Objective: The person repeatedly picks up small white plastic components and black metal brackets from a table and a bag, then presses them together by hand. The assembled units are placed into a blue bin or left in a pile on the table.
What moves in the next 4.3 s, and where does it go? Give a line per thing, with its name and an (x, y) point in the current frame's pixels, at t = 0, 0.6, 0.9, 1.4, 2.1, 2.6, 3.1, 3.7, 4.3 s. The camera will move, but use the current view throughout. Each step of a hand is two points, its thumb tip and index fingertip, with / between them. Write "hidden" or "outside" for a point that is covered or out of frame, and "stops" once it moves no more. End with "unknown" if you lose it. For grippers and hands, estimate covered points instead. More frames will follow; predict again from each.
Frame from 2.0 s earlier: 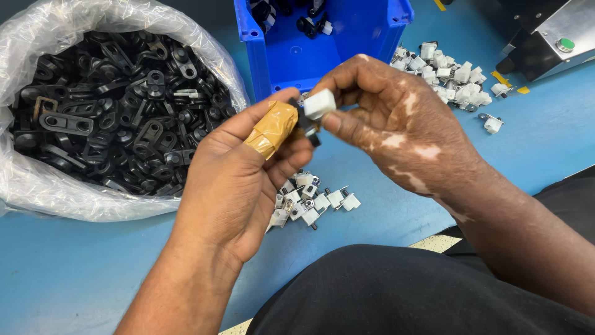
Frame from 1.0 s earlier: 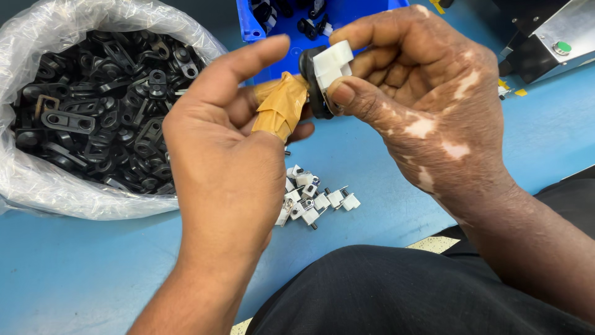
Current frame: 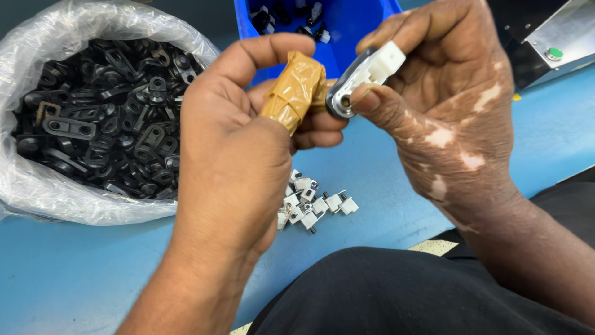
black oval bracket: (345, 88) (340, 93) (338, 82) (335, 65) (351, 74) (355, 68) (321, 54) (290, 41) (290, 41)
white plastic component with metal tab: (379, 65) (392, 72) (392, 79) (370, 77) (357, 99) (365, 95) (330, 65) (297, 37) (297, 37)
white plastic component with metal tab: (293, 176) (293, 176) (293, 176) (293, 176) (293, 176) (293, 176) (293, 176) (295, 176) (317, 113)
left hand: (317, 85)/(320, 40) (320, 65)/(307, 46) (326, 73)/(309, 45) (310, 85)/(306, 46) (319, 86)/(321, 60) (325, 116)/(316, 70) (219, 141)/(208, 124) (203, 147)/(197, 127) (253, 123)/(272, 115)
right hand: (354, 97)/(395, 39) (357, 90)/(380, 61) (350, 88)/(367, 70) (347, 93)/(360, 64) (335, 141)/(382, 70) (339, 125)/(378, 75) (374, 74)/(380, 25) (300, 178)/(294, 173) (323, 122)/(316, 106)

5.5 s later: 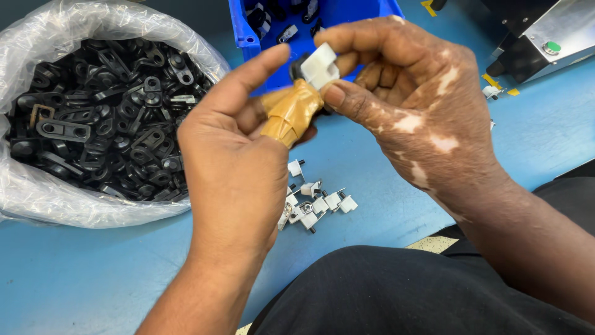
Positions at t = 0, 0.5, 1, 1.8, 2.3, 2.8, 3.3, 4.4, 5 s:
black oval bracket: (300, 71) (330, 114) (358, 61) (330, 61) (315, 62) (344, 78) (324, 141) (314, 13) (314, 13)
white plastic component with metal tab: (320, 67) (350, 64) (395, 34) (389, 64) (348, 77) (337, 116) (339, 141) (320, 8) (320, 8)
black oval bracket: hidden hidden hidden hidden hidden hidden hidden (282, 133) (310, 109)
white plastic component with metal tab: (295, 167) (295, 167) (295, 167) (295, 167) (295, 167) (295, 167) (295, 167) (333, 121) (336, 105)
left hand: (297, 115)/(285, 53) (315, 79)/(304, 34) (335, 60)/(332, 30) (325, 72)/(314, 50) (289, 85)/(270, 41) (323, 100)/(313, 69) (296, 139)/(302, 115) (263, 132)/(277, 115) (290, 110)/(316, 109)
right hand: (326, 93)/(326, 51) (345, 96)/(365, 49) (376, 73)/(394, 27) (347, 81)/(363, 66) (325, 91)/(339, 61) (319, 143)/(350, 86) (303, 167)/(312, 125) (333, 125)/(325, 107) (346, 119)/(343, 90)

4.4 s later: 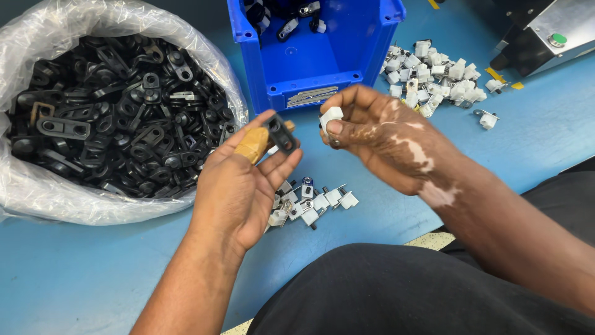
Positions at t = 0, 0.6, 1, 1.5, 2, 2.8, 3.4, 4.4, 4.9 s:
black oval bracket: (281, 134) (308, 110) (341, 108) (349, 105) (360, 114) (355, 123) (374, 71) (336, 51) (371, 58)
white plastic component with metal tab: (332, 121) (339, 108) (354, 80) (361, 76) (374, 71) (387, 72) (408, 55) (379, 63) (375, 99)
left hand: (261, 133)/(275, 115) (289, 111)/(315, 110) (326, 108)/(330, 57) (325, 91)/(324, 54) (336, 82)/(335, 66) (345, 81)/(332, 22) (351, 90)/(339, 34) (307, 97)/(286, 46) (355, 66)/(347, 27)
right hand: (332, 125)/(323, 107) (345, 121)/(342, 92) (348, 95)/(343, 68) (355, 86)/(353, 56) (367, 91)/(363, 60) (382, 104)/(402, 56) (380, 88)/(413, 34) (345, 81)/(359, 46) (350, 124)/(389, 75)

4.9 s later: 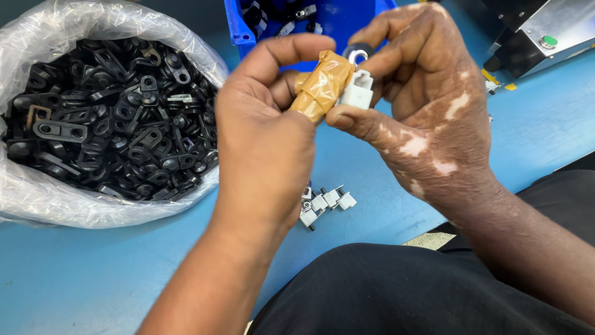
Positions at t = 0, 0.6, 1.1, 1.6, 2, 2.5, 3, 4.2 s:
black oval bracket: (357, 54) (316, 118) (313, 155) hidden hidden hidden hidden hidden
white plastic component with metal tab: (357, 92) (336, 118) (331, 159) hidden hidden hidden hidden hidden
black oval bracket: hidden hidden hidden hidden hidden (265, 131) (316, 124) (314, 91)
white plastic component with metal tab: (347, 201) (347, 201) (347, 201) (347, 201) (331, 160) (341, 130) hidden hidden
left hand: (342, 63)/(333, 25) (240, 107)/(279, 113) (206, 127)/(233, 135) (134, 139)/(135, 117) (190, 118)/(173, 109) (251, 127)/(242, 99) (297, 112)/(307, 101) (289, 89)/(313, 94)
right hand: (337, 119)/(375, 71) (331, 141)/(338, 108) (326, 158)/(320, 134) (333, 160)/(345, 153) (345, 177)/(339, 171) (341, 162)/(336, 140) (339, 116)/(328, 81) (347, 98)/(341, 73)

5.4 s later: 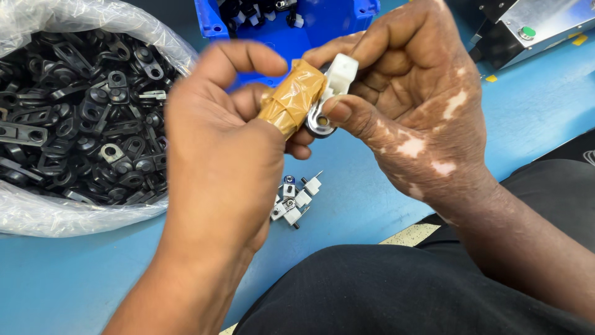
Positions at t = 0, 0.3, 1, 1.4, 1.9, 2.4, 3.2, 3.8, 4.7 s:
black oval bracket: (318, 124) (336, 81) hidden hidden (348, 32) (353, 65) hidden hidden hidden
white plastic component with metal tab: (340, 74) (355, 62) (390, 63) (360, 58) (353, 75) (350, 98) hidden hidden hidden
black oval bracket: hidden hidden hidden hidden hidden hidden hidden (285, 130) (333, 110)
white plastic component with metal tab: (312, 186) (312, 186) (312, 186) (312, 186) (312, 186) (312, 186) (312, 186) (312, 106) (330, 74)
left hand: (311, 86)/(293, 55) (314, 90)/(297, 63) (344, 55)/(329, 26) (295, 75)/(284, 33) (320, 50)/(307, 11) (315, 82)/(317, 33) (135, 168)/(137, 146) (249, 124)/(249, 108) (307, 113)/(307, 65)
right hand: (336, 100)/(365, 49) (339, 81)/(381, 36) (349, 77)/(363, 51) (332, 68)/(343, 37) (337, 119)/(379, 60) (325, 143)/(383, 85) (323, 149)/(314, 128) (317, 125)/(314, 99) (338, 94)/(333, 64)

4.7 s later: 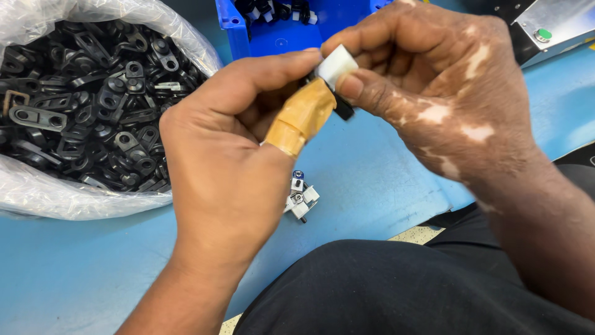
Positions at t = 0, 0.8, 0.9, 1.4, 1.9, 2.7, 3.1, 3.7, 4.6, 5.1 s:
black oval bracket: (338, 102) (341, 100) (344, 101) (357, 82) (345, 83) (328, 84) (344, 50) (357, 67) (304, 36) hidden
white plastic component with metal tab: (337, 67) (360, 51) (368, 46) (387, 58) (410, 44) (348, 87) (351, 97) (356, 108) (314, 41) (314, 41)
left hand: (312, 106)/(313, 56) (319, 102)/(331, 48) (325, 91)/(331, 44) (342, 65)/(325, 47) (324, 68)/(316, 43) (311, 71)/(291, 37) (314, 70)/(305, 42) (333, 106)/(310, 44) (197, 155)/(184, 139) (119, 146)/(102, 117)
right hand: (344, 87)/(340, 56) (357, 89)/(376, 42) (360, 81)/(380, 32) (358, 80)/(396, 38) (369, 66)/(391, 48) (335, 112)/(349, 75) (326, 130)/(361, 66) (318, 149)/(365, 80) (361, 72)/(363, 29) (299, 195)/(299, 184)

